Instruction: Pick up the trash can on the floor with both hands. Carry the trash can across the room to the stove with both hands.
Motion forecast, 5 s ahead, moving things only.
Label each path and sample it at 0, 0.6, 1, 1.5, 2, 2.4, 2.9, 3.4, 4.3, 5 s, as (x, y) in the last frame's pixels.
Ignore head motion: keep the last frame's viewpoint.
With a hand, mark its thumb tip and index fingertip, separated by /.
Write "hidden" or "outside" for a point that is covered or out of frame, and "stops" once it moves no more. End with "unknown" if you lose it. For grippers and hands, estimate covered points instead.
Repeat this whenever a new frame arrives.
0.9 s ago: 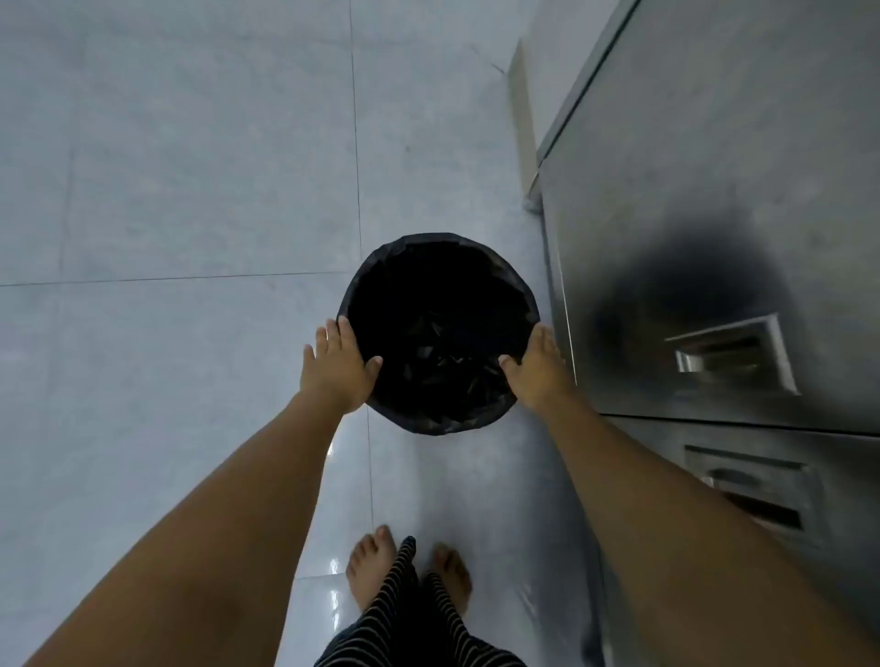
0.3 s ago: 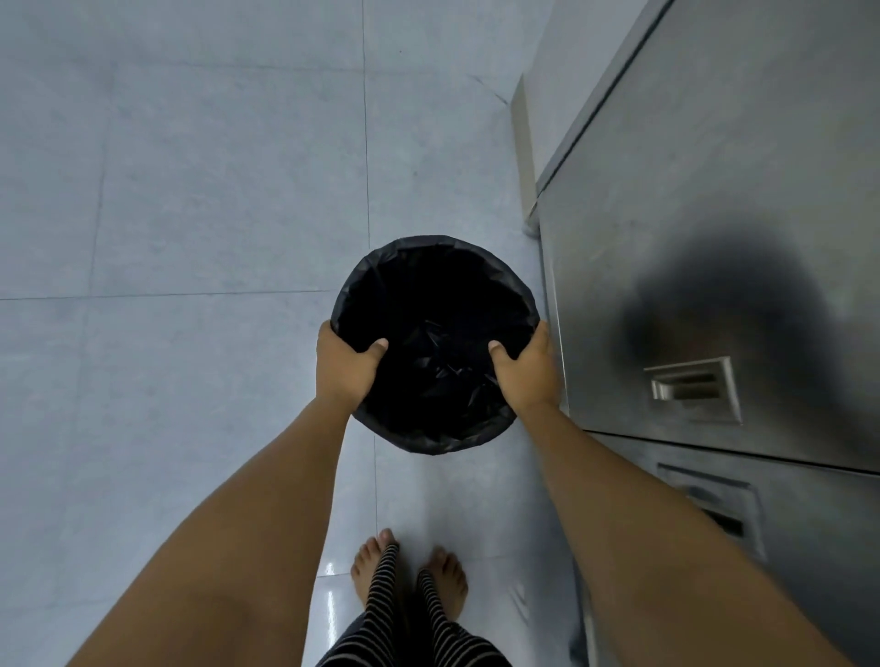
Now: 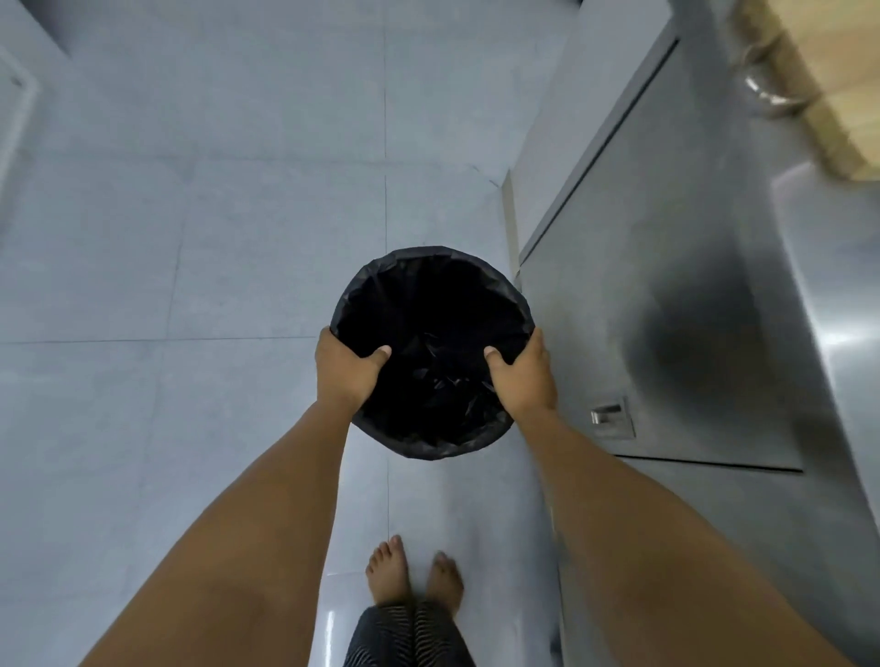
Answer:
round trash can with black liner: (432, 352) (415, 251) (446, 129) outside outside outside outside outside outside outside
left hand: (390, 344)/(346, 326) (346, 222)/(275, 219) (382, 89)/(307, 109) outside outside outside outside outside outside outside
right hand: (491, 344)/(540, 325) (514, 215)/(574, 202) (541, 69)/(593, 75) outside outside outside outside outside outside outside

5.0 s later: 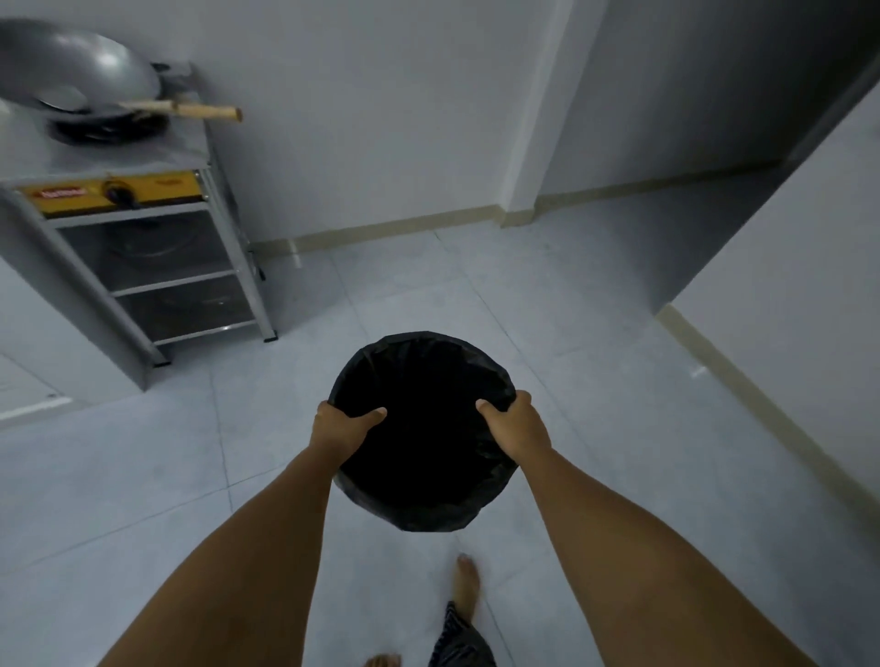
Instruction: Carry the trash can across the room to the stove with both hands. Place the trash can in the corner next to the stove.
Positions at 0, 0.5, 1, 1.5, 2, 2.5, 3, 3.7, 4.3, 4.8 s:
round trash can with black liner: (424, 430) (430, 335) (380, 264) (353, 218) (330, 224) (325, 262) (321, 270) (316, 257) (309, 239) (303, 195)
left hand: (389, 406)/(348, 405) (396, 321)/(358, 335) (349, 248)/(319, 265) (325, 204)/(301, 224) (306, 213)/(291, 241) (307, 258)/(290, 274) (303, 270)/(285, 282) (293, 259)/(275, 261) (289, 241)/(270, 242) (296, 199)/(279, 201)
right hand: (479, 398)/(509, 399) (468, 299)/(488, 302) (412, 234)/(430, 240) (380, 194)/(396, 201) (353, 204)/(366, 208) (343, 248)/(357, 248) (341, 256)/(353, 256) (334, 249)/(349, 241) (326, 232)/(338, 223) (321, 199)/(322, 194)

